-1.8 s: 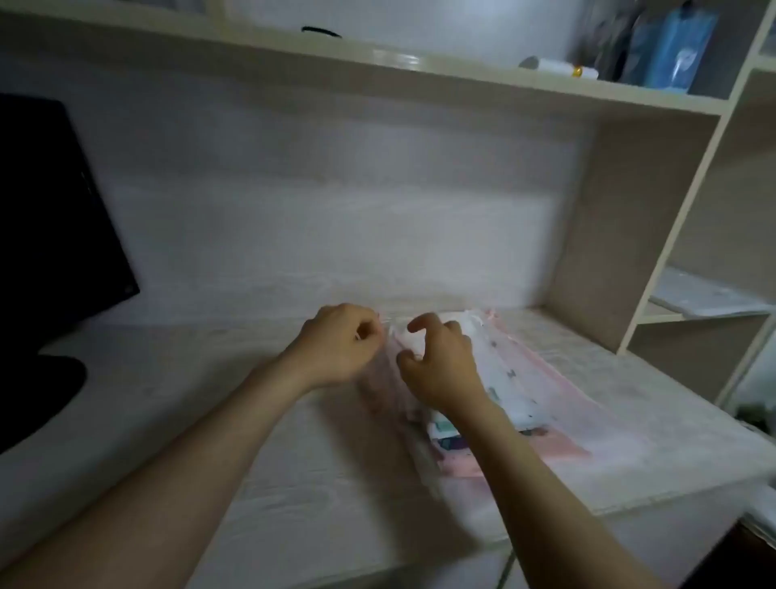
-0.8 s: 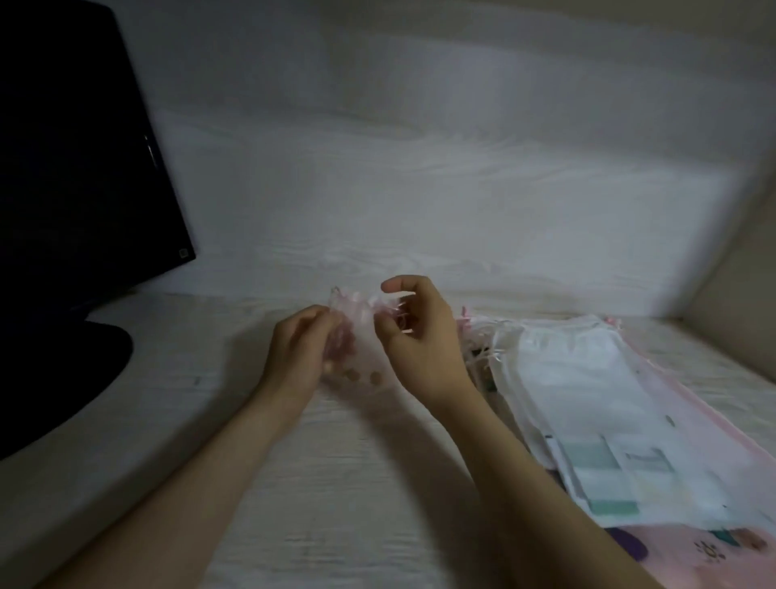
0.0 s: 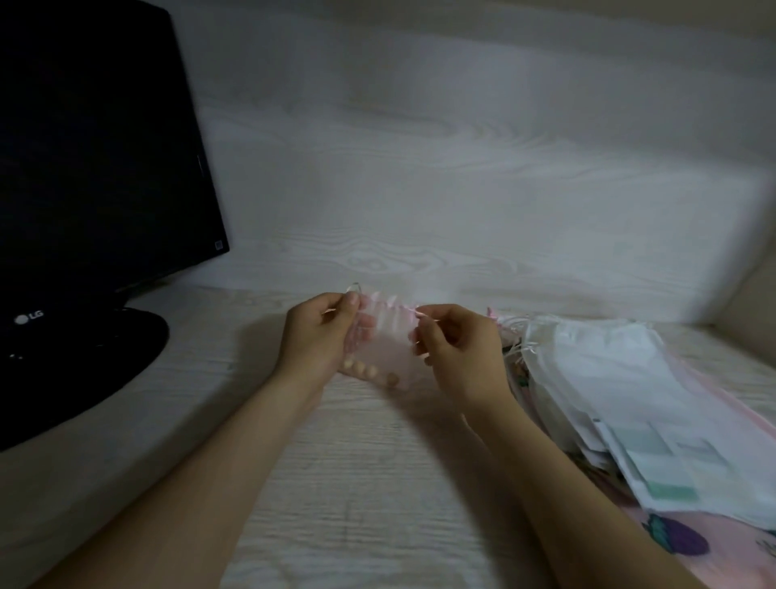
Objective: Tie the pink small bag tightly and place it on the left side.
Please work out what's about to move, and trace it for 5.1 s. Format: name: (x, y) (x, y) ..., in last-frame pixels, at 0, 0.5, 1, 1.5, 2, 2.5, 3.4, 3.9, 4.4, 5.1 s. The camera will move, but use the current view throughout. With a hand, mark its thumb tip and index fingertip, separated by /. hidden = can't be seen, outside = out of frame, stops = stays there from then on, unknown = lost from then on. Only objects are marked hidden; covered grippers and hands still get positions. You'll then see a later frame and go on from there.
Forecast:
small pink mesh drawstring bag: (384, 340) (386, 345) (383, 339) (383, 338) (377, 337) (377, 347) (382, 360) (374, 354) (370, 355) (369, 371)
left hand: (357, 293)/(369, 307) (328, 293)/(339, 296) (333, 289)/(331, 286) (328, 289)/(329, 286) (303, 295)/(312, 290) (299, 287)/(310, 283) (388, 319)/(404, 346) (375, 311)/(391, 329) (367, 309)/(378, 314) (360, 320)/(371, 333)
right hand: (428, 319)/(418, 317) (446, 321)/(431, 309) (443, 319)/(438, 311) (456, 304)/(445, 281) (462, 314)/(447, 297) (450, 329)/(432, 307) (399, 322)/(391, 330) (380, 350)/(399, 344) (385, 358)/(377, 363) (396, 363)/(389, 375)

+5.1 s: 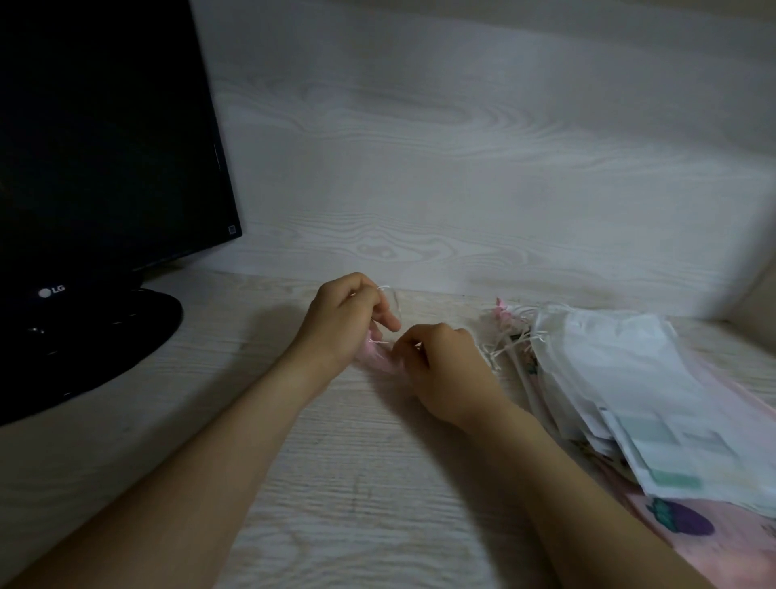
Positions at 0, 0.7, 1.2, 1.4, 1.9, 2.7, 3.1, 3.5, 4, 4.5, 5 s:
small pink mesh drawstring bag: (378, 353) (390, 366) (388, 379) (384, 376) (375, 369) (387, 346) (396, 346) stops
left hand: (370, 303)/(381, 316) (389, 304)/(401, 319) (414, 340)/(407, 371) (407, 329)/(405, 362) (396, 331)/(397, 352) (377, 331)/(379, 323) (390, 325)/(401, 314) (402, 325)/(404, 320) (386, 287)/(389, 340) (385, 308)/(389, 336) (361, 315)/(356, 346)
right hand: (404, 347)/(398, 359) (434, 317)/(422, 340) (425, 302)/(410, 321) (414, 317)/(406, 307) (394, 336)/(390, 321) (404, 329)/(393, 341) (408, 318)/(396, 333) (419, 314)/(405, 327) (416, 311)/(406, 324) (411, 325)/(404, 334) (438, 337)/(433, 348)

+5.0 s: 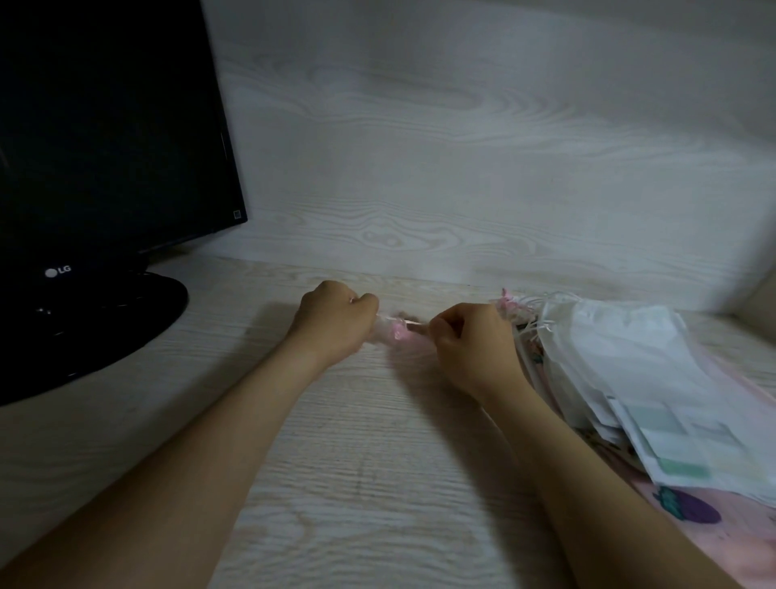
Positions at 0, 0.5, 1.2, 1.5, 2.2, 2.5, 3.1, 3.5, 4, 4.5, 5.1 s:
small pink mesh drawstring bag: (403, 332) (398, 331) (399, 335) (396, 338) (399, 326) (410, 316) (414, 312) (411, 304) (402, 325) (401, 325) (405, 340)
left hand: (367, 301)/(361, 333) (360, 315)/(364, 317) (392, 322)/(392, 332) (384, 313)/(387, 335) (404, 340)/(395, 346) (408, 334)/(398, 339) (402, 329)/(397, 333) (408, 314)/(402, 329) (384, 299)/(365, 325) (406, 296)/(398, 317) (392, 313)/(399, 327)
right hand: (444, 326)/(439, 337) (436, 336)/(431, 350) (415, 333)/(409, 341) (409, 332)/(405, 332) (411, 336)/(409, 339) (411, 327)/(409, 333) (418, 322)/(412, 346) (410, 315)/(410, 326) (403, 333)/(409, 342) (406, 337)/(407, 352) (410, 314)/(402, 314)

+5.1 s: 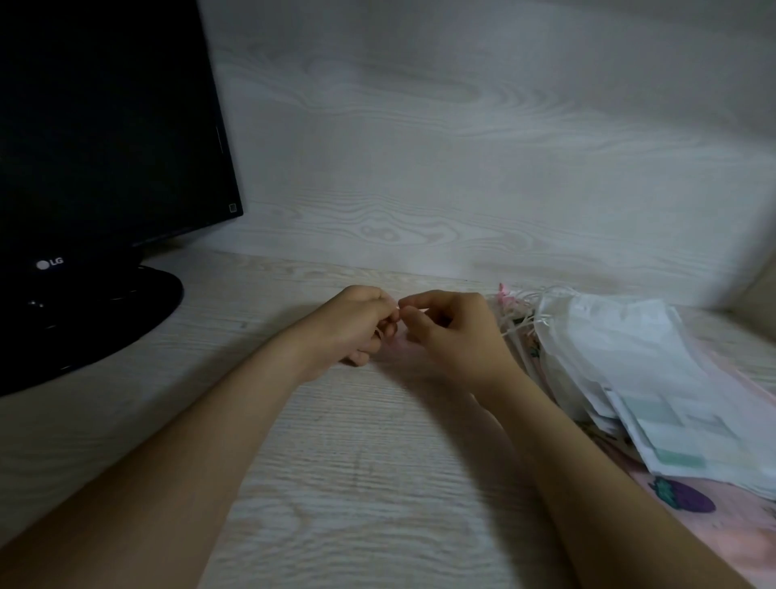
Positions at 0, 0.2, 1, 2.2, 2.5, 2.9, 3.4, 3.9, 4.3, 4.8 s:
small pink mesh drawstring bag: (401, 334) (401, 337) (410, 339) (406, 343) (416, 346) (397, 341) (402, 337) (407, 333) stops
left hand: (389, 307)/(396, 320) (395, 305)/(399, 325) (395, 303)/(401, 324) (400, 333)/(398, 344) (410, 338)/(413, 345) (395, 323)/(405, 328) (395, 333)/(410, 339) (408, 327)/(408, 304) (406, 318)/(412, 304) (396, 308)/(406, 296)
right hand: (407, 308)/(398, 308) (411, 313)/(400, 321) (405, 311)/(407, 325) (428, 321)/(412, 306) (428, 307)/(421, 299) (396, 334)/(399, 318) (409, 331)/(400, 331) (414, 318)/(407, 319) stops

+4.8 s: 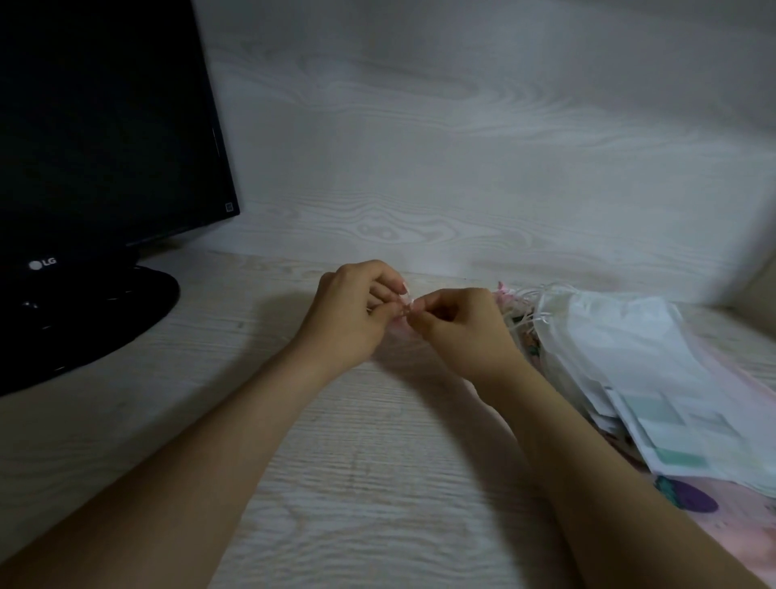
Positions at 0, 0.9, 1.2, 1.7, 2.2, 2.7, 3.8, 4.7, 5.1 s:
left hand: (394, 307)/(403, 294) (406, 306)/(414, 303) (402, 304)/(407, 313) (414, 299)/(395, 324) (380, 283)/(380, 313) (342, 307)/(323, 320) (382, 314)/(391, 313) (377, 290)/(380, 298) (364, 284)/(368, 293)
right hand: (411, 314)/(407, 320) (416, 315)/(411, 316) (415, 321)/(407, 320) (416, 317)/(409, 321) (419, 315)/(412, 318) (414, 331)/(409, 336) (418, 324)/(426, 346) (418, 310)/(421, 347) (407, 316)/(421, 337)

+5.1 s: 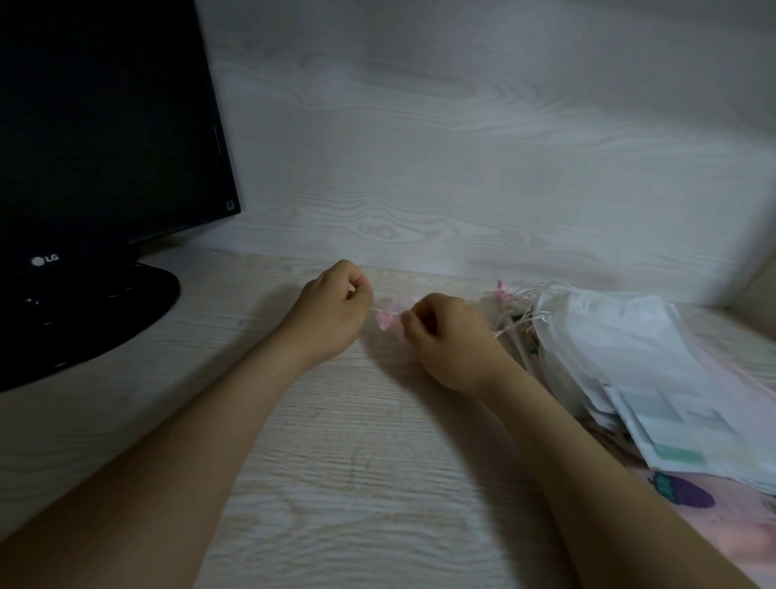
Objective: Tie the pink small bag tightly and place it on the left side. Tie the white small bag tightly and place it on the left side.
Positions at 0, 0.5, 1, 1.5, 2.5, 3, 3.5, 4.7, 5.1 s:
small pink mesh drawstring bag: (389, 319) (398, 318) (374, 282) (331, 296) (307, 282) (307, 282) (307, 282) hidden hidden
small white drawstring bag: (647, 384) (647, 384) (647, 384) (647, 384) (647, 384) (646, 377) (648, 381) (382, 267) (385, 287)
left hand: (364, 282)/(368, 291) (356, 277)/(373, 282) (354, 279)/(358, 297) (312, 301)/(325, 279) (449, 350)/(449, 345) (446, 350)/(451, 343) (443, 351)/(452, 340) (334, 267)/(324, 281) (339, 267)/(333, 293)
right hand: (407, 314)/(421, 334) (416, 303)/(423, 311) (436, 277)/(426, 279) (402, 319)/(391, 305) (551, 329)/(601, 303) (569, 333)/(565, 336) (560, 332)/(573, 337) (432, 272)/(427, 279) (444, 302)/(438, 281)

